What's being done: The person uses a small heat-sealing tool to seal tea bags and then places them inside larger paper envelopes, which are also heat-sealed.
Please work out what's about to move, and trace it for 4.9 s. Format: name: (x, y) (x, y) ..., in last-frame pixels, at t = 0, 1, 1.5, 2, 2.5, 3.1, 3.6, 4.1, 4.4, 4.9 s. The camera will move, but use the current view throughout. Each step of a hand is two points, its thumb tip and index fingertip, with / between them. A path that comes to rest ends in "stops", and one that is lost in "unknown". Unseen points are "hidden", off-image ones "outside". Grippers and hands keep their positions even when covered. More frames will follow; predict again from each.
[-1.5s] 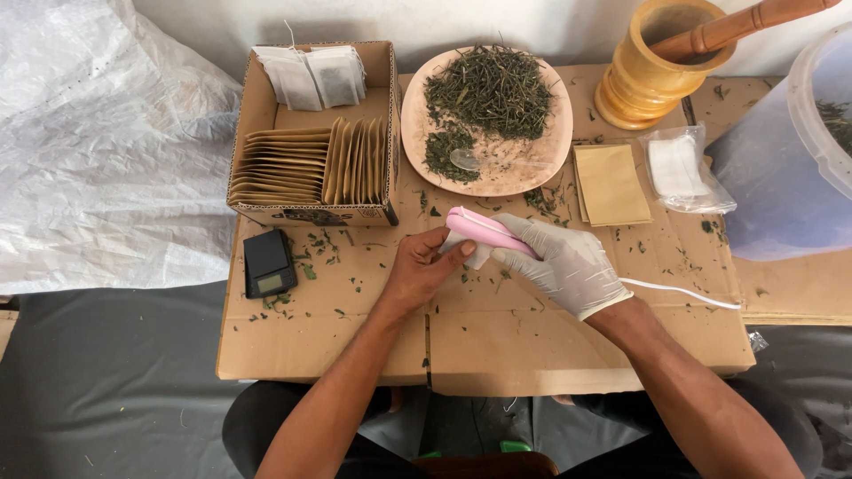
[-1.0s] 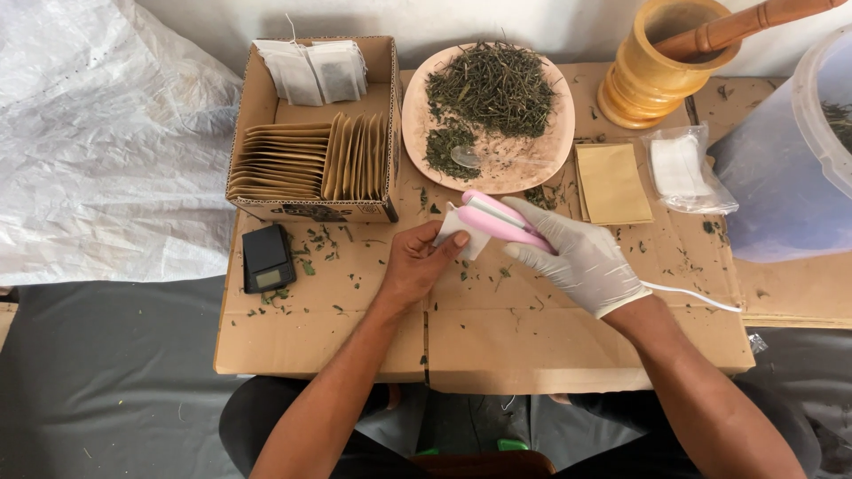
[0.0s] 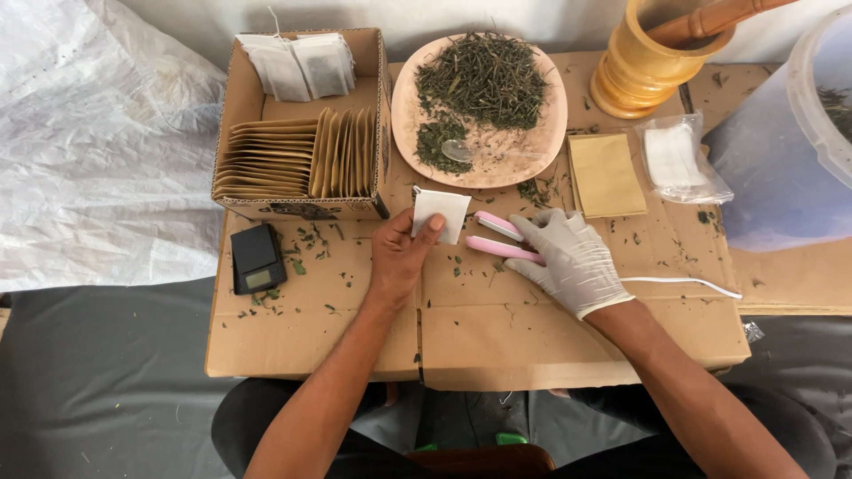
pink heat-sealing iron: (513, 241) (488, 230) stops
white tea bag: (441, 216) (441, 218) (445, 219) (447, 222) (458, 270) (458, 265) (447, 258) (461, 238) (540, 199) hidden
brown paper envelope: (607, 174) (607, 174) (602, 172) (653, 125) (475, 286) (409, 295) (393, 303) (373, 267) (392, 248) (456, 251)
left hand: (442, 216)/(441, 220) (441, 220)/(441, 226) (447, 219)/(446, 225) (447, 230)/(454, 215) (451, 280)/(467, 273) (450, 270)/(445, 282) (452, 266)/(451, 272) (439, 249)/(440, 248) (431, 244)/(429, 255) (476, 279)/(459, 291)
right hand: (512, 265)/(512, 222) (608, 224)/(605, 190) (603, 209)/(602, 193) (689, 110)/(674, 126) (543, 247)/(506, 274) (529, 200)/(511, 125) (465, 249)/(453, 209) (497, 231)/(483, 231) (573, 194)/(544, 197) (496, 258)/(494, 256)

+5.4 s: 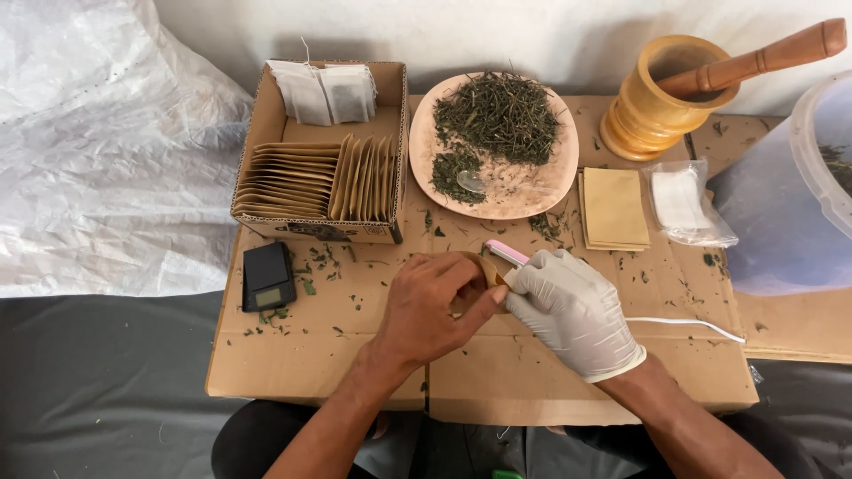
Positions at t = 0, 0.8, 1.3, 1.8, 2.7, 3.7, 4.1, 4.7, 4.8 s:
brown paper envelope: (481, 277) (497, 300) (490, 300) (487, 323) (490, 317) (495, 312) (498, 308) stops
left hand: (504, 286)/(479, 290) (495, 297)/(484, 302) (513, 320)/(507, 245) (513, 320)/(506, 289) (473, 265)/(475, 234) (469, 262)/(468, 218) (479, 271)/(456, 204) (513, 339)/(520, 274) (514, 343)/(521, 271)
right hand: (505, 289)/(523, 304) (514, 296)/(511, 297) (505, 316)/(501, 304) (511, 326)/(501, 314) (502, 328)/(494, 297) (506, 325)/(493, 295) (510, 318)/(495, 290) (526, 312)/(506, 286) (524, 309)/(503, 284)

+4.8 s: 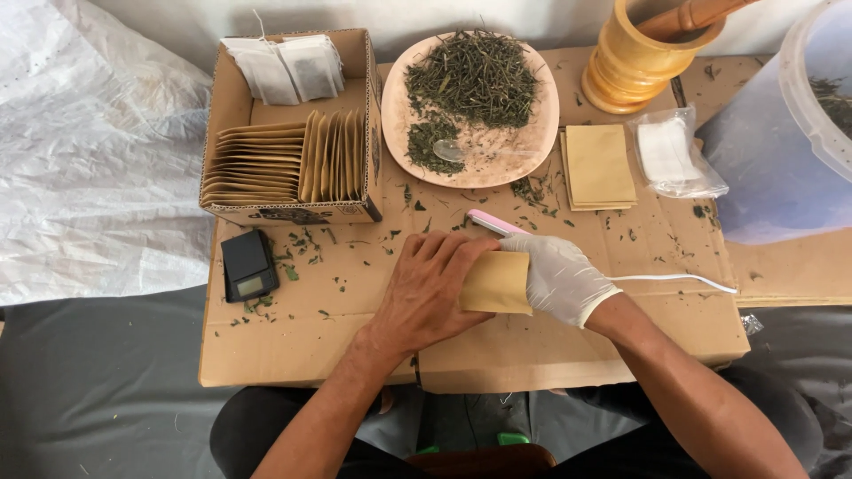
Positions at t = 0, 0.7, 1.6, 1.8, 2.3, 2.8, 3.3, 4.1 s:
white tea bag: hidden (547, 231) (522, 229) (515, 225) (510, 223) (503, 230) (492, 246) (491, 255)
brown paper envelope: (489, 282) (473, 259) (479, 260) (476, 256) (465, 244) (464, 243) (461, 248) (460, 254)
left hand: (498, 313)/(499, 239) (494, 291)/(458, 228) (504, 297)/(466, 228) (503, 293)/(462, 223) (488, 270)/(447, 215) (486, 263)/(448, 210) (483, 264)/(455, 209) (493, 270)/(458, 226)
right hand: (511, 277)/(490, 254) (558, 234)/(579, 241) (524, 240)/(528, 227) (507, 244)/(510, 231) (500, 237)/(512, 171) (500, 238)/(503, 225) (491, 259)/(473, 242) (495, 276)/(476, 264)

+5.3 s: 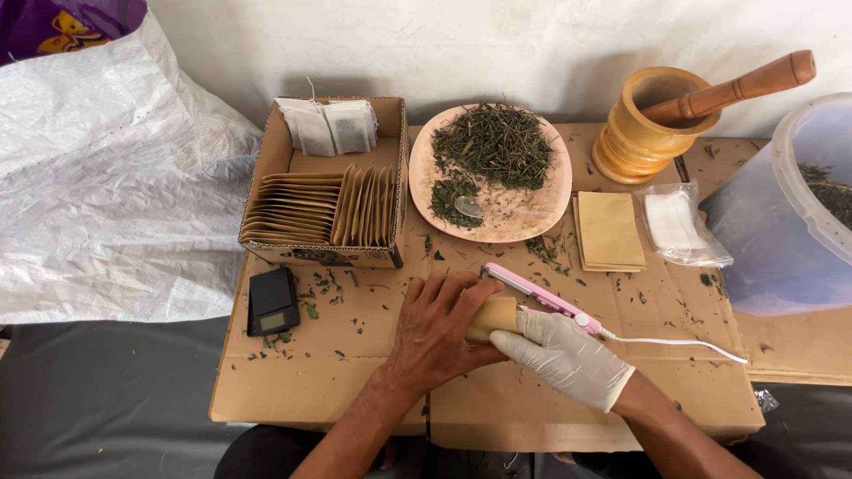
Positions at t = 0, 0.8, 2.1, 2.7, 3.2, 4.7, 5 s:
brown paper envelope: (489, 317) (505, 304) (505, 325) (468, 281) (497, 325) (490, 345) (490, 341)
left hand: (519, 347)/(494, 288) (484, 315)/(491, 271) (501, 349)/(516, 324) (458, 286)/(465, 267) (486, 322)/(488, 288) (472, 306)/(485, 288) (470, 300)/(478, 287)
right hand: (496, 337)/(501, 354) (522, 333)/(492, 301) (511, 346)/(488, 322) (529, 294)/(538, 260) (521, 314)/(539, 327) (521, 317)/(511, 299) (525, 310)/(522, 264)

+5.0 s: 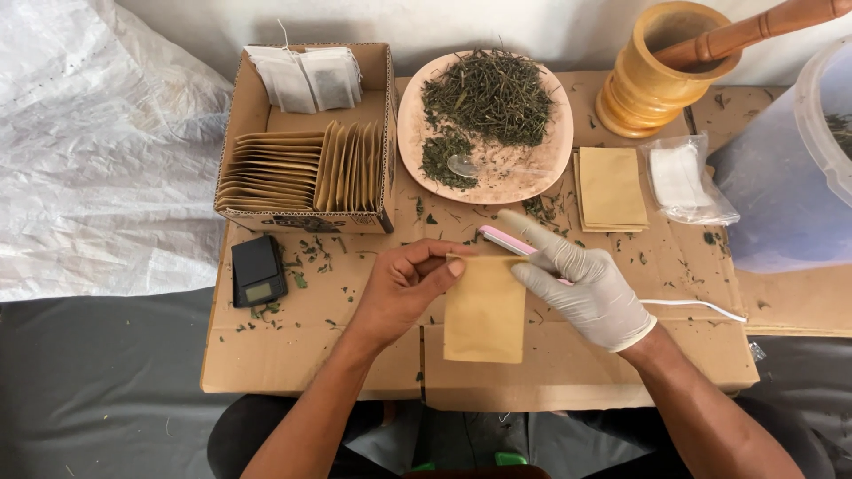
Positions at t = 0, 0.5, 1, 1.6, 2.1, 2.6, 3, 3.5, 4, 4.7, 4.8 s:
pink heat-sealing iron: (519, 247) (519, 247) (540, 258) (553, 267) (529, 263) (517, 268) (506, 272) (503, 266) (524, 232) (542, 215) (540, 218)
brown paper envelope: (485, 307) (471, 257) (458, 252) (490, 278) (488, 287) (480, 291) (474, 299) (471, 291) (480, 259) (489, 240) (488, 242)
left hand: (463, 266)/(472, 251) (467, 261)/(465, 242) (452, 251)/(449, 243) (476, 274)/(482, 264) (480, 281)/(486, 271) (486, 294)/(486, 235) (479, 283)/(484, 254) (478, 278)/(478, 244) (480, 273)/(480, 233) stops
right hand: (521, 274)/(518, 226) (552, 256)/(561, 211) (536, 281)/(549, 246) (548, 299)/(537, 237) (532, 288)/(529, 251) (523, 290)/(517, 256) (517, 292)/(514, 257) (507, 289)/(504, 255) (531, 255)/(535, 221) (539, 235)/(549, 200) (540, 237)/(548, 203)

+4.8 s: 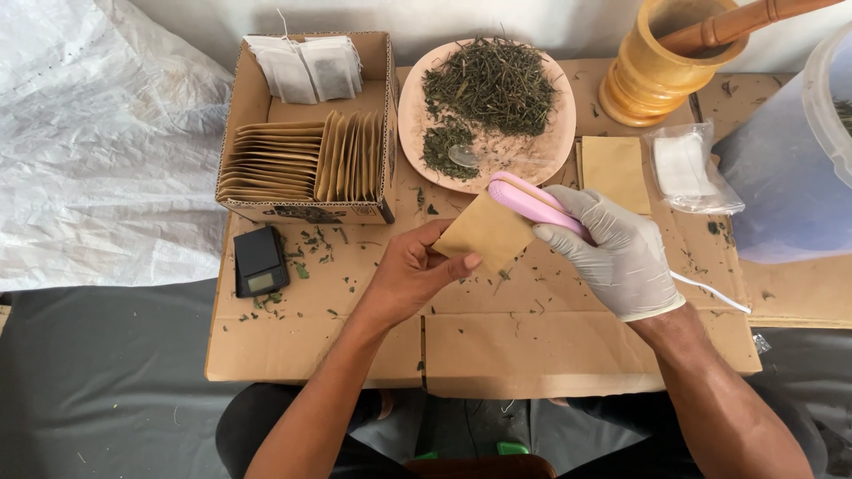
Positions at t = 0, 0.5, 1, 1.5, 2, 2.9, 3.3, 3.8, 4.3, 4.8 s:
pink heat-sealing iron: (539, 206) (537, 210) (538, 209) (537, 209) (536, 210) (536, 217) (538, 220) (534, 229) (531, 235) (531, 236)
left hand: (481, 258)/(480, 227) (484, 263)/(483, 242) (478, 261)/(479, 236) (463, 246)/(471, 227) (471, 252)/(473, 220) (473, 261)/(474, 224) (476, 261)/(478, 243) (474, 262)/(477, 249) stops
right hand: (540, 226)/(548, 191) (536, 229)/(543, 195) (536, 229)/(542, 195) (537, 229)/(542, 196) (536, 231)/(542, 197) (534, 238)/(538, 204) (536, 239)/(533, 209) (543, 248)/(530, 224) (545, 255)/(523, 239) (545, 255)/(521, 238)

